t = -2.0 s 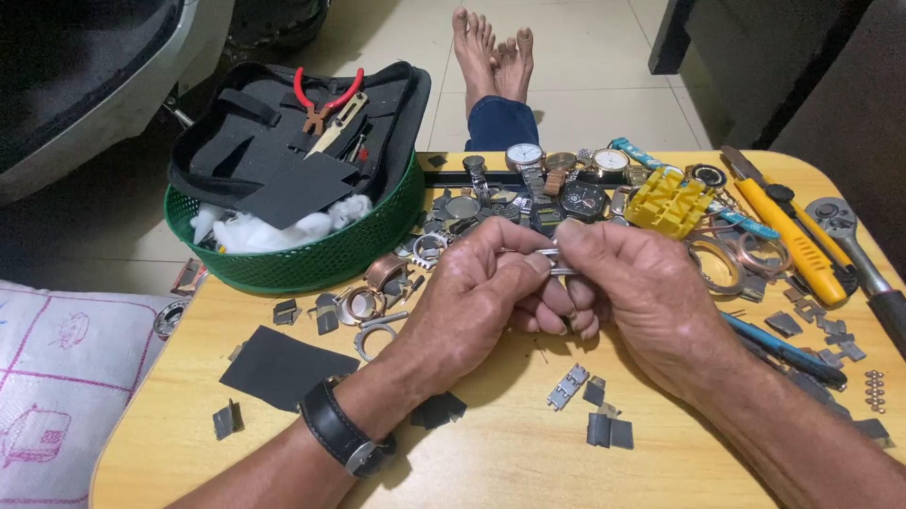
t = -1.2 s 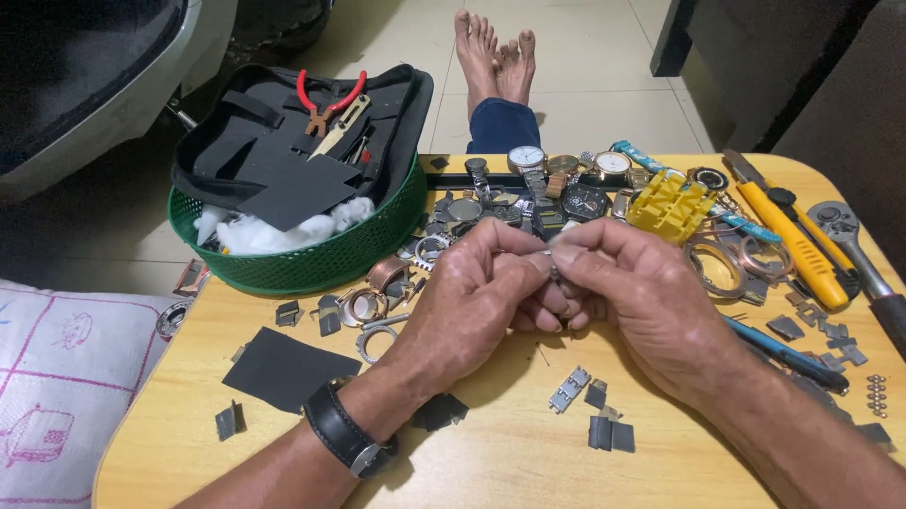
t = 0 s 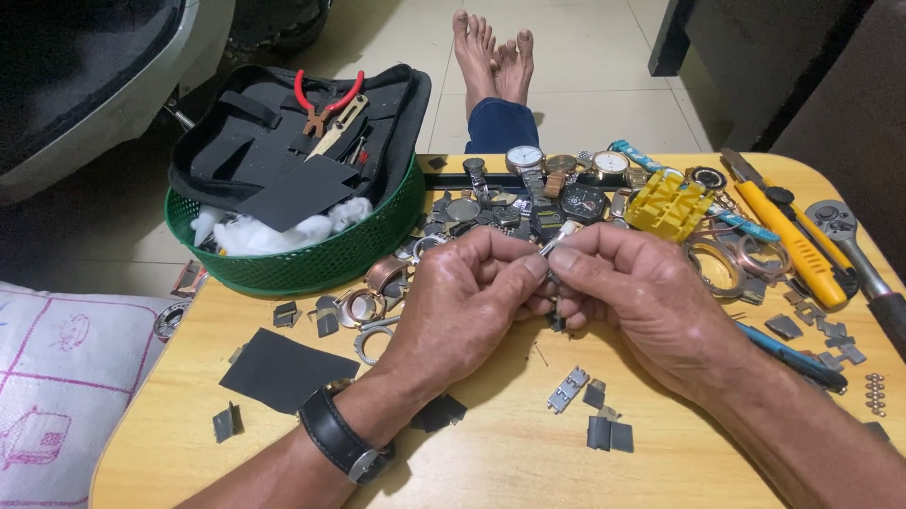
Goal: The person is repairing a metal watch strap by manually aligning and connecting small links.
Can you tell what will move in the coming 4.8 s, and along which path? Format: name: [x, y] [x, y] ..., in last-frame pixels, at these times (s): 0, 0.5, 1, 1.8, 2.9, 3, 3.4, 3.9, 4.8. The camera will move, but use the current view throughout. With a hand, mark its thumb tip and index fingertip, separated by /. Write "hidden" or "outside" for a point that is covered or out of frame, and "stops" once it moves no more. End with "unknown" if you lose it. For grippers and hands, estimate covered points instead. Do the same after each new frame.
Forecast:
silver metal watch strap clasp: [549, 260] [555, 272] [550, 268] [561, 279] [545, 249] [545, 251] [546, 256] [542, 252] [554, 263]
left hand: [539, 274]/[541, 268] [546, 289]/[552, 273] [539, 281]/[545, 271] [552, 294]/[557, 287] [537, 262]/[540, 250] [539, 266]/[549, 258] [547, 270]/[567, 240] [537, 273]/[551, 234] [551, 283]/[566, 247]
right hand: [568, 268]/[554, 259] [570, 253]/[569, 269] [568, 257]/[558, 262] [563, 252]/[564, 290] [570, 256]/[564, 269] [570, 252]/[563, 271] [569, 245]/[556, 267] [562, 261]/[552, 268] [578, 231]/[561, 271]

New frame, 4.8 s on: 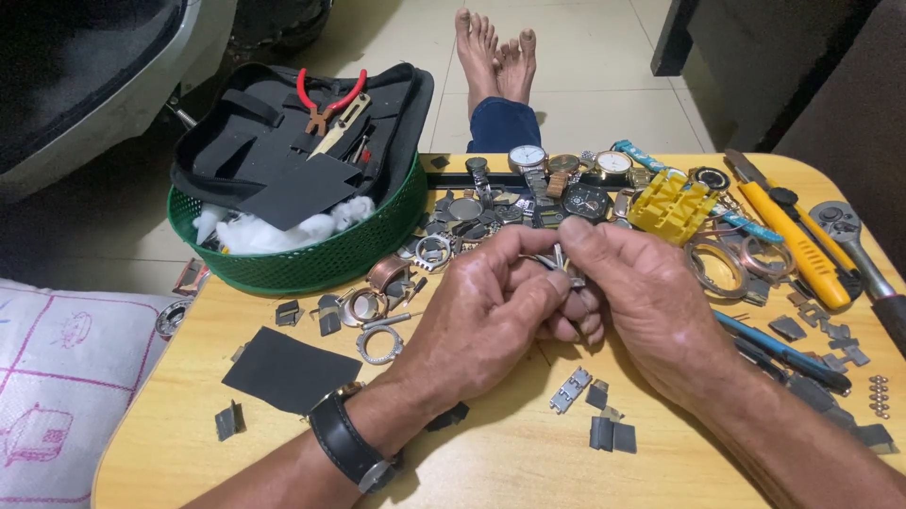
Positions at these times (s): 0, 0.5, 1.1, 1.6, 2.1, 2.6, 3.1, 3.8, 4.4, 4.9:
left hand: [555, 285]/[570, 248] [543, 274]/[559, 247] [539, 268]/[558, 237] [548, 274]/[565, 245] [559, 283]/[573, 252] [555, 279]/[570, 248] [554, 280]/[572, 251] [552, 278]/[567, 245] [540, 270]/[550, 240] [547, 278]/[558, 243]
right hand: [582, 233]/[564, 273] [567, 257]/[556, 274] [568, 256]/[558, 272] [572, 252]/[569, 277] [577, 235]/[571, 277] [576, 238]/[568, 276] [576, 238]/[568, 276] [574, 246]/[565, 277] [571, 261]/[555, 266] [570, 252]/[563, 274]

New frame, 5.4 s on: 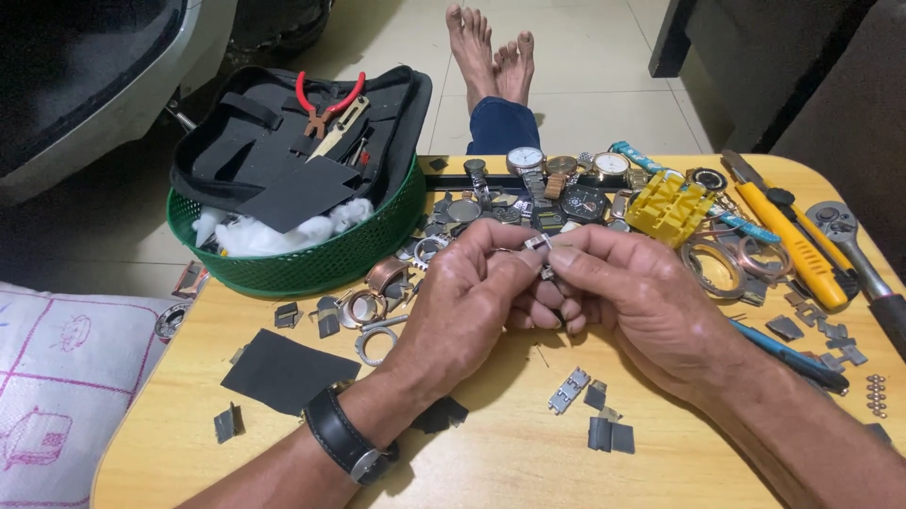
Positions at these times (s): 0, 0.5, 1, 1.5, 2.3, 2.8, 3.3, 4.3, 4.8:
left hand: [529, 257]/[542, 246] [529, 246]/[542, 261] [536, 260]/[549, 251] [535, 272]/[543, 251] [539, 281]/[549, 263] [542, 281]/[551, 269] [548, 286]/[542, 285] [549, 288]/[543, 287] [558, 289]/[546, 291]
right hand: [565, 259]/[544, 269] [571, 257]/[553, 265] [571, 256]/[550, 264] [577, 249]/[551, 260] [570, 259]/[558, 271] [580, 256]/[558, 257] [572, 259]/[553, 246] [566, 263]/[539, 255] [572, 252]/[544, 258]

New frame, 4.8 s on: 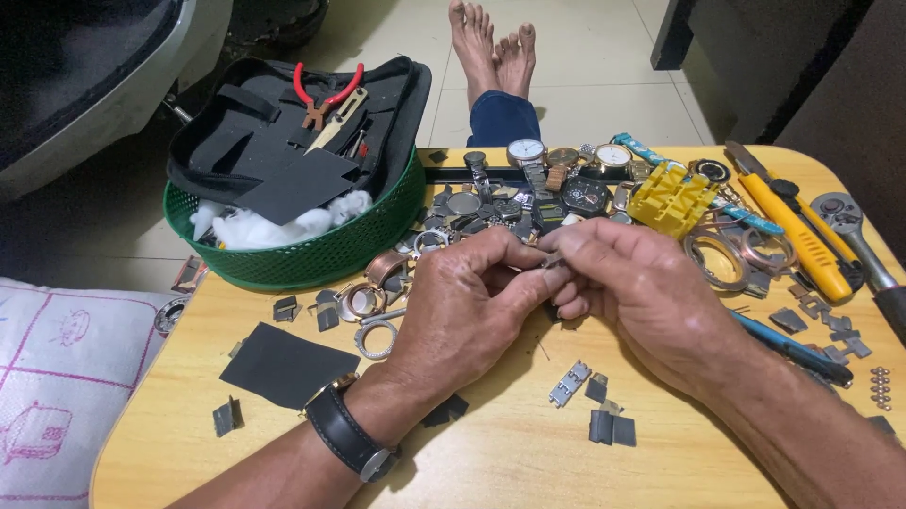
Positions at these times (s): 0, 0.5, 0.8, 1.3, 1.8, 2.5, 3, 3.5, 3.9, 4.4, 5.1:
left hand: [559, 282]/[547, 284] [560, 278]/[547, 281] [558, 282]/[548, 284] [545, 271]/[552, 256] [549, 275]/[555, 261] [534, 273]/[543, 235] [535, 270]/[559, 247] [542, 281]/[563, 257] [539, 276]/[563, 258] [538, 272]/[559, 254] [533, 262]/[548, 242]
right hand: [573, 245]/[545, 251] [583, 242]/[548, 244] [581, 244]/[550, 248] [574, 247]/[570, 265] [569, 247]/[557, 267] [564, 263]/[553, 275] [563, 250]/[554, 265] [566, 247]/[559, 268] [566, 250]/[559, 262] [571, 247]/[562, 259] [580, 252]/[556, 239]

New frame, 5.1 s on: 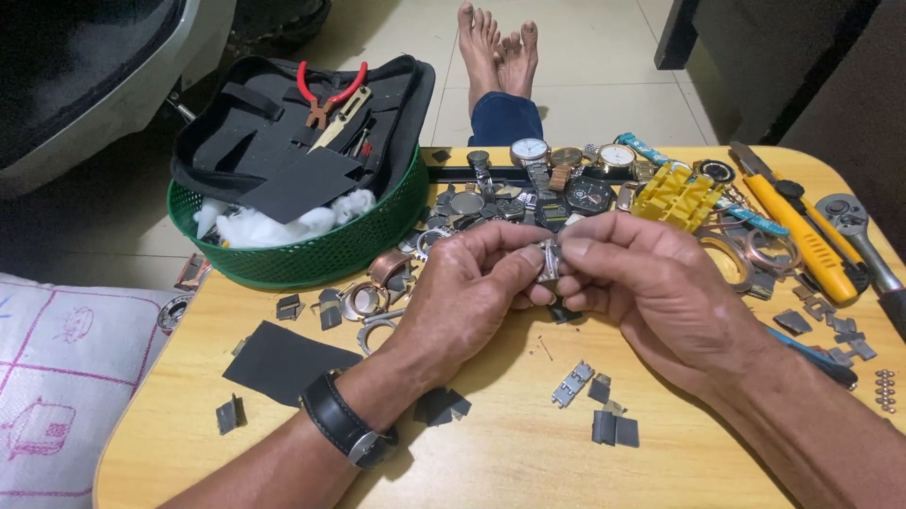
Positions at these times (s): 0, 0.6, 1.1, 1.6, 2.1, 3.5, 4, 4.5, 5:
left hand: [535, 262]/[550, 241] [539, 268]/[556, 247] [537, 268]/[554, 246] [541, 270]/[560, 260] [539, 267]/[558, 254] [547, 267]/[547, 231] [555, 277]/[545, 248] [552, 274]/[542, 251] [564, 285]/[548, 263]
right hand: [583, 251]/[558, 239] [569, 267]/[564, 256] [563, 282]/[564, 272] [574, 262]/[567, 253] [568, 274]/[565, 263] [587, 256]/[557, 241] [594, 248]/[565, 229] [586, 259]/[557, 225] [587, 244]/[563, 230]

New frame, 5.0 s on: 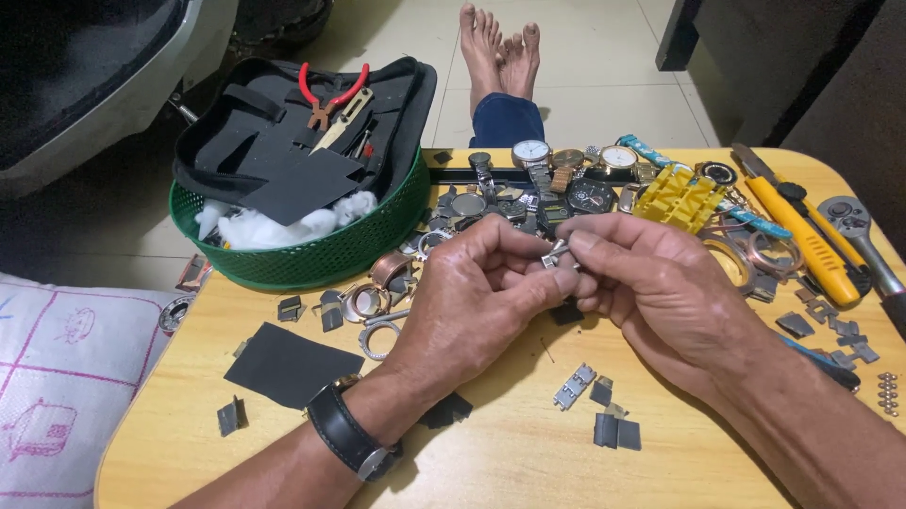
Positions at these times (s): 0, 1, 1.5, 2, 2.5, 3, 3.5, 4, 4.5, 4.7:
silver metal watch strap clasp: [555, 257] [556, 253] [552, 255] [545, 245] [550, 244] [545, 233] [559, 244] stops
left hand: [565, 287]/[549, 264] [538, 271]/[548, 239] [548, 272]/[561, 230] [542, 264]/[543, 221] [547, 272]/[551, 223] [537, 260]/[548, 209] [549, 260]/[563, 212] [545, 260]/[561, 215] stops
right hand: [588, 245]/[563, 231] [572, 275]/[553, 223] [584, 250]/[566, 231] [581, 252]/[567, 239] [576, 255]/[573, 236] [576, 249]/[556, 233] [585, 241]/[560, 251] [582, 244]/[562, 259] stops

